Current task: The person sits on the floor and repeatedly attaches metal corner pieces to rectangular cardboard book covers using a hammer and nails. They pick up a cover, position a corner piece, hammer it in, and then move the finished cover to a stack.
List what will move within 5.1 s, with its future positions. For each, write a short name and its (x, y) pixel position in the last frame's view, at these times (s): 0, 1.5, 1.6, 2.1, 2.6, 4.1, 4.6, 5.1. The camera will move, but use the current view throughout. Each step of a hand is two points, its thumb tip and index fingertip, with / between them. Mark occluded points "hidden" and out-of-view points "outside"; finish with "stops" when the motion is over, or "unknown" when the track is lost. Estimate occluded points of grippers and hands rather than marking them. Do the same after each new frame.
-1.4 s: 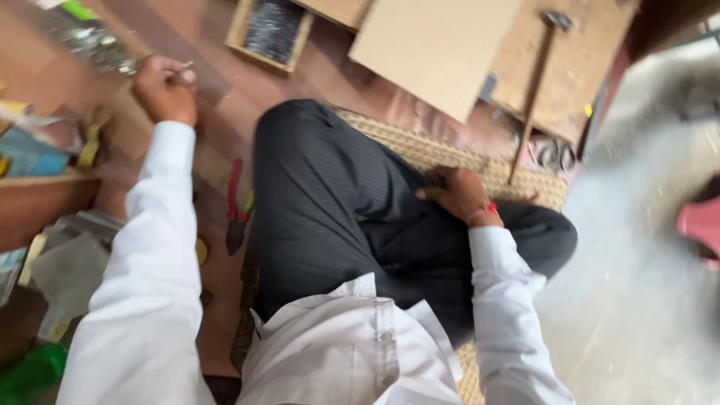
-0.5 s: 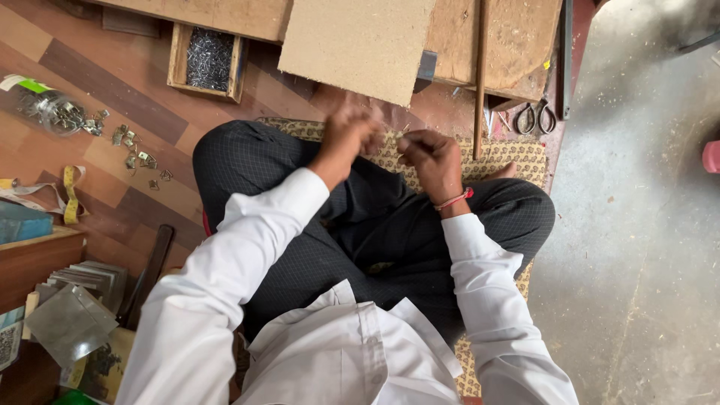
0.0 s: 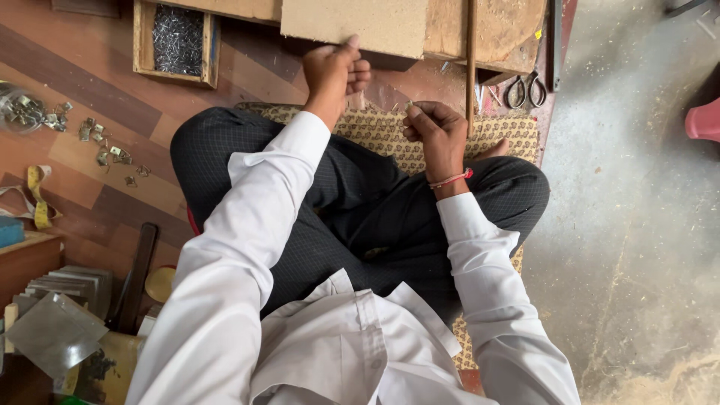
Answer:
rectangular cardboard panel: (354, 23) (372, 4) (369, 4) (369, 4) (380, 5) stops
small metal hanger bracket: (409, 105) (373, 41) stops
left hand: (355, 38)/(357, 54) (365, 29)/(364, 26) (365, 31)/(364, 26) (366, 30)/(362, 32) (356, 27)/(362, 33) (176, 20)/(177, 14) (350, 5)/(357, 2) (368, 24)/(369, 25)
right hand: (415, 109)/(411, 109) (379, 48)/(373, 51) (379, 45)/(373, 50) (378, 45)/(369, 48) (377, 42)/(369, 50) (373, 38)/(371, 47) stops

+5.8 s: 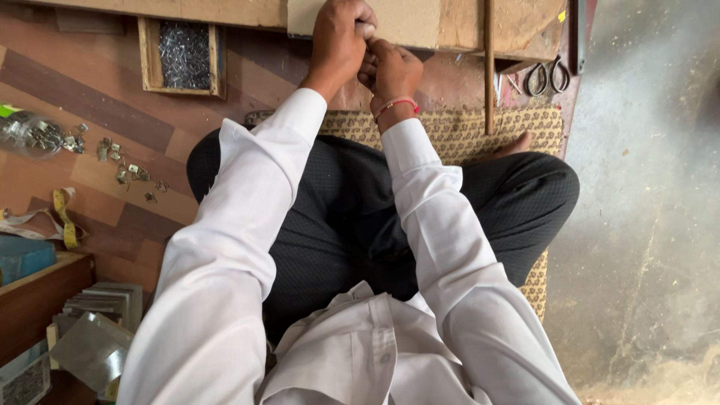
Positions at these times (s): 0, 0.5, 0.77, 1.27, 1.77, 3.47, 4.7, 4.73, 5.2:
wooden-handled hammer: (489, 58) (489, 58) (489, 58) (489, 58) (485, 40) (412, 82) (435, 71) (434, 78) (450, 88)
right hand: (375, 37)/(370, 46) (377, 40)/(367, 43) (377, 42)/(366, 44) (376, 44)/(365, 45) (478, 53)/(489, 47) (420, 154)/(430, 126) (427, 159)/(436, 130) (428, 157)/(432, 130) (438, 89)/(445, 76)

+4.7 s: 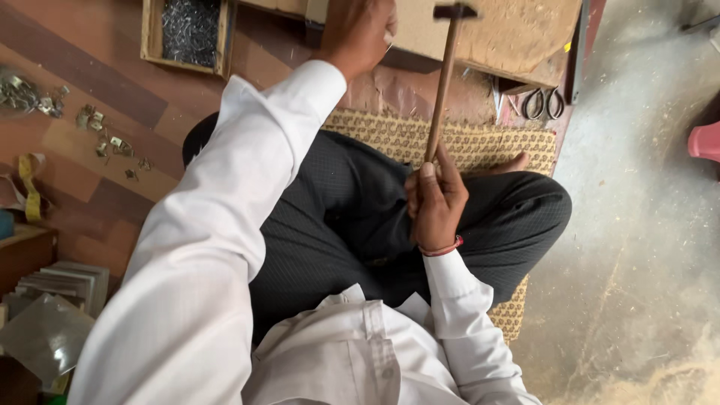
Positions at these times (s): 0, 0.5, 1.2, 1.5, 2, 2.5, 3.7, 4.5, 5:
wooden-handled hammer: (443, 90) (457, 102) stops
left hand: (383, 29)/(388, 28) (387, 26)/(385, 30) (383, 24)/(386, 28) (331, 3)/(320, 7) (196, 51)/(202, 49) (187, 41)/(192, 30) outside (382, 24)/(384, 31) (375, 30)/(377, 34)
right hand: (429, 167)/(436, 141) (447, 101)/(454, 89) (393, 42)/(383, 53) (391, 40)/(384, 50) (390, 41)/(384, 49) (389, 41)/(384, 50) (389, 41)/(384, 50) (390, 41)/(381, 52) (383, 49)/(374, 50)

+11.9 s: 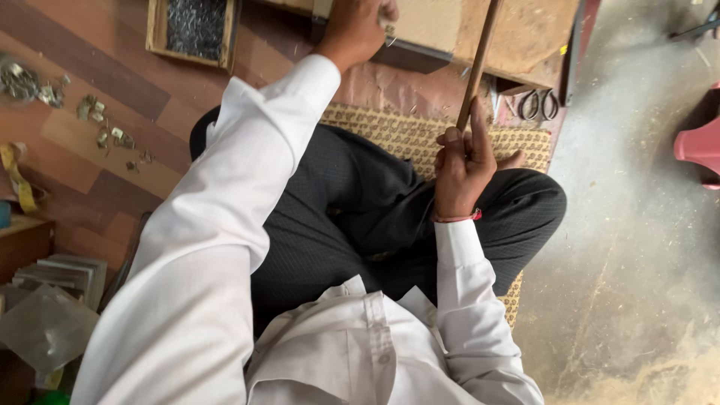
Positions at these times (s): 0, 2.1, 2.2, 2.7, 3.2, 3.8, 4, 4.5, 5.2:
rectangular cardboard panel: (414, 21) (414, 21) (414, 21) (414, 21) (419, 5) (418, 19) (418, 17) (415, 20) (428, 14)
wooden-handled hammer: (477, 65) (415, 104) (415, 107) (439, 104) (448, 104) (450, 105) (451, 105) (450, 78) (418, 79)
right hand: (449, 134)/(471, 105) (401, 113)/(407, 104) (405, 113)/(409, 104) (425, 118)/(425, 114) (432, 119)/(432, 110) (437, 122)/(432, 115) (439, 123)/(432, 117) (430, 129)/(443, 110) (423, 132)/(432, 99)

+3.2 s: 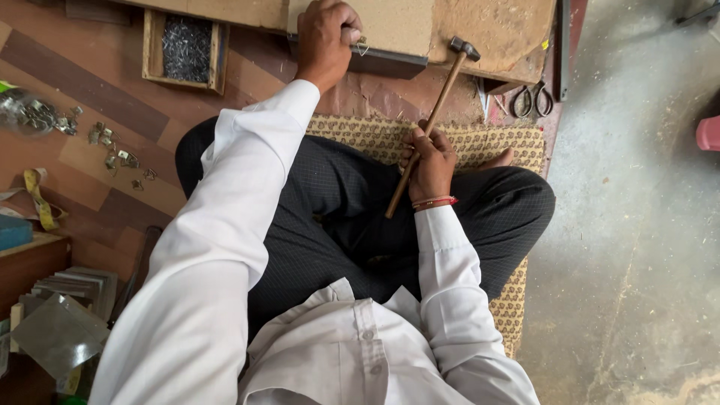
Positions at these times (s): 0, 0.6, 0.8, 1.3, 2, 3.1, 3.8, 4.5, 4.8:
rectangular cardboard panel: (380, 24) (381, 36) (382, 35) (381, 37) (395, 30) (354, 23) (363, 38) (353, 25) (360, 33)
wooden-handled hammer: (433, 115) (435, 115) (436, 115) (429, 89) (393, 93) (413, 96) (422, 79) (414, 77) (432, 81)
left hand: (351, 28)/(351, 31) (350, 30)/(353, 37) (352, 33)/(355, 37) (356, 33)/(358, 37) (363, 30)/(360, 31) (349, 32)/(351, 42) (350, 32)/(350, 47) stops
right hand: (418, 130)/(418, 122) (422, 133)/(419, 126) (425, 134)/(419, 128) (414, 141)/(426, 121) (405, 144)/(408, 112) (413, 148)/(425, 120) (412, 147)/(422, 124) (410, 149)/(421, 123) (412, 156)/(428, 123)

